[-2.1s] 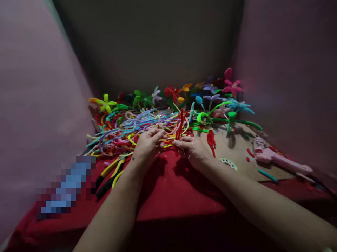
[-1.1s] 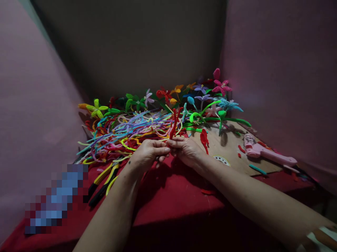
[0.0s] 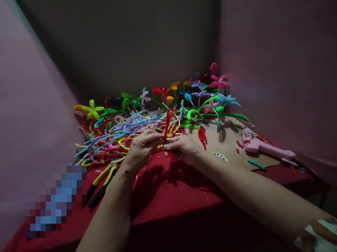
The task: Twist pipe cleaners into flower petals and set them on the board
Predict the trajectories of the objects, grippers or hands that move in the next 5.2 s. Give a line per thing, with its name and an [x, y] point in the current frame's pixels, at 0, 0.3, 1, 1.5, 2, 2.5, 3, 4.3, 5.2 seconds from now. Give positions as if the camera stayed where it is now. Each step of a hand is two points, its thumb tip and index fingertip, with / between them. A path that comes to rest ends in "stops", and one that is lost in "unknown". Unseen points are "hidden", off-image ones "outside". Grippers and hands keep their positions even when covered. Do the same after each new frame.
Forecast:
red pipe cleaner petal: [166, 132] [168, 133] [161, 140] [162, 138] [164, 155] [165, 136] [166, 135] [161, 146] [160, 146]
left hand: [164, 141]/[167, 138] [163, 146]/[167, 148] [162, 152]/[154, 155] [163, 141]/[164, 140] [160, 151]/[162, 154] [162, 146]/[160, 152] [163, 142]/[163, 146] [161, 149]/[158, 155] [163, 144]/[161, 149]
right hand: [164, 148]/[164, 147] [165, 151]/[168, 152] [164, 153]/[164, 160] [164, 146]/[164, 150] [162, 157]/[166, 160] [162, 151]/[164, 157] [163, 148]/[167, 154] [160, 151]/[160, 148] [160, 150]/[165, 152]

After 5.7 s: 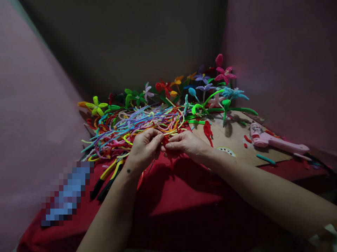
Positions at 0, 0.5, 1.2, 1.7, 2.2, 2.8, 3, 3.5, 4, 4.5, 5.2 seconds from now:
red pipe cleaner petal: [165, 141] [167, 142] [168, 146] [169, 145] [174, 133] [174, 138] [173, 135] [173, 134] [170, 133] [174, 134] [173, 138]
left hand: [165, 135]/[164, 139] [167, 136]/[166, 142] [168, 137]/[164, 143] [170, 134]/[168, 139] [176, 141]/[175, 149] [177, 147]/[173, 154] [174, 145]/[173, 151] [174, 146]/[172, 153] [173, 144]/[171, 150] [175, 147]/[172, 154] [172, 144]/[173, 137]
right hand: [165, 147]/[165, 152] [165, 148]/[168, 155] [164, 149]/[167, 152] [166, 142]/[166, 145] [171, 134]/[171, 139] [173, 130]/[173, 132] [170, 134]/[168, 137] [167, 138]/[169, 140] [169, 134]/[170, 139] [167, 139]/[169, 138] [172, 133]/[175, 133]

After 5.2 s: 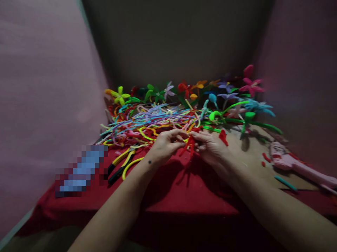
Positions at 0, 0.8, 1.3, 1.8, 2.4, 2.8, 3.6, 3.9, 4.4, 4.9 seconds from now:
left hand: [189, 145]/[191, 138] [192, 142]/[197, 140] [190, 142]/[193, 143] [184, 148]/[188, 152] [185, 148]/[187, 152] [186, 149]/[189, 152] [192, 146]/[188, 138] [194, 147]/[185, 130] [196, 149]/[192, 137] [195, 152]/[192, 141]
right hand: [192, 134]/[194, 134] [193, 133]/[193, 136] [189, 136]/[194, 141] [187, 142]/[188, 144] [188, 143]/[192, 149] [190, 144]/[193, 150] [187, 139]/[194, 144] [188, 138]/[193, 144] [191, 134]/[194, 139] [193, 132]/[193, 137]

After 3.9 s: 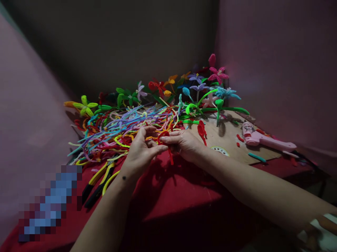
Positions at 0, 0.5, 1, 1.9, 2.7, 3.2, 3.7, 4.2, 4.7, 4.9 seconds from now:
red pipe cleaner petal: [165, 140] [165, 138] [167, 140] [170, 140] [156, 131] [160, 134] stops
left hand: [169, 147]/[159, 132] [171, 148]/[167, 137] [171, 153]/[168, 141] [170, 146]/[165, 151] [157, 142]/[156, 140] [165, 145]/[161, 144] [163, 144]/[161, 143] [163, 145]/[160, 144] [162, 146]/[161, 144] [164, 146]/[163, 144]
right hand: [161, 140]/[168, 144] [164, 134]/[169, 139] [166, 132]/[168, 137] [167, 132]/[172, 135] [160, 146]/[160, 143] [161, 139]/[163, 139] [166, 139]/[165, 144] [164, 141]/[164, 144] [164, 144]/[163, 149] [162, 143]/[162, 145]

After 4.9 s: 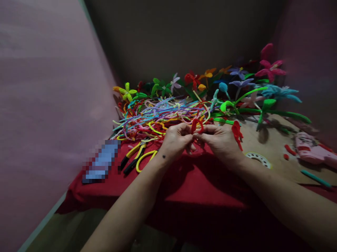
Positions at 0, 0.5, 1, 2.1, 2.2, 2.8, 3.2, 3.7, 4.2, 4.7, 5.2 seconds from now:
red pipe cleaner petal: [196, 126] [194, 124] [197, 124] [200, 132] [201, 131] [201, 132] [200, 133] [199, 131] [199, 133] [198, 130] [193, 125]
left hand: [197, 137]/[197, 135] [193, 134]/[194, 130] [198, 134]/[198, 132] [192, 139]/[191, 140] [192, 136]/[192, 135] [202, 141]/[196, 144] [201, 141]/[194, 145] [199, 141]/[190, 145] [200, 140]/[193, 146] [203, 139]/[198, 142] [197, 130]/[192, 124]
right hand: [196, 134]/[194, 136] [197, 128]/[195, 136] [197, 129]/[195, 131] [202, 122]/[203, 128] [202, 122]/[203, 129] [201, 123]/[203, 130] [200, 124]/[203, 133] [204, 124]/[199, 127] [198, 126]/[199, 133] [197, 128]/[197, 134] [196, 129]/[196, 135]

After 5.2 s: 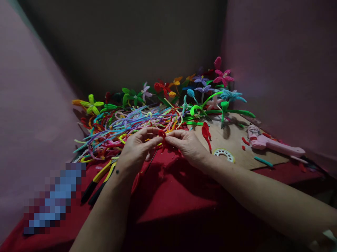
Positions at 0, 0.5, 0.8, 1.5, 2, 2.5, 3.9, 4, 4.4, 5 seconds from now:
red pipe cleaner petal: [163, 135] [160, 143] [161, 142] [161, 140] [162, 141] [169, 134] [169, 134] [172, 130] [174, 131] [176, 127]
left hand: [166, 139]/[162, 133] [162, 139]/[161, 143] [163, 138]/[162, 141] [167, 141]/[165, 146] [166, 139]/[163, 148] [170, 146]/[167, 151] [155, 129]/[158, 130] [161, 135]/[160, 134] [175, 145]/[173, 144] [175, 141]/[171, 136]
right hand: [165, 139]/[166, 145] [161, 149]/[167, 158] [162, 150]/[169, 158] [164, 148]/[170, 155] [164, 151]/[168, 155] [168, 141]/[172, 146] [166, 143]/[173, 146] [167, 138]/[172, 140] [168, 138]/[176, 142] [171, 131]/[176, 137]

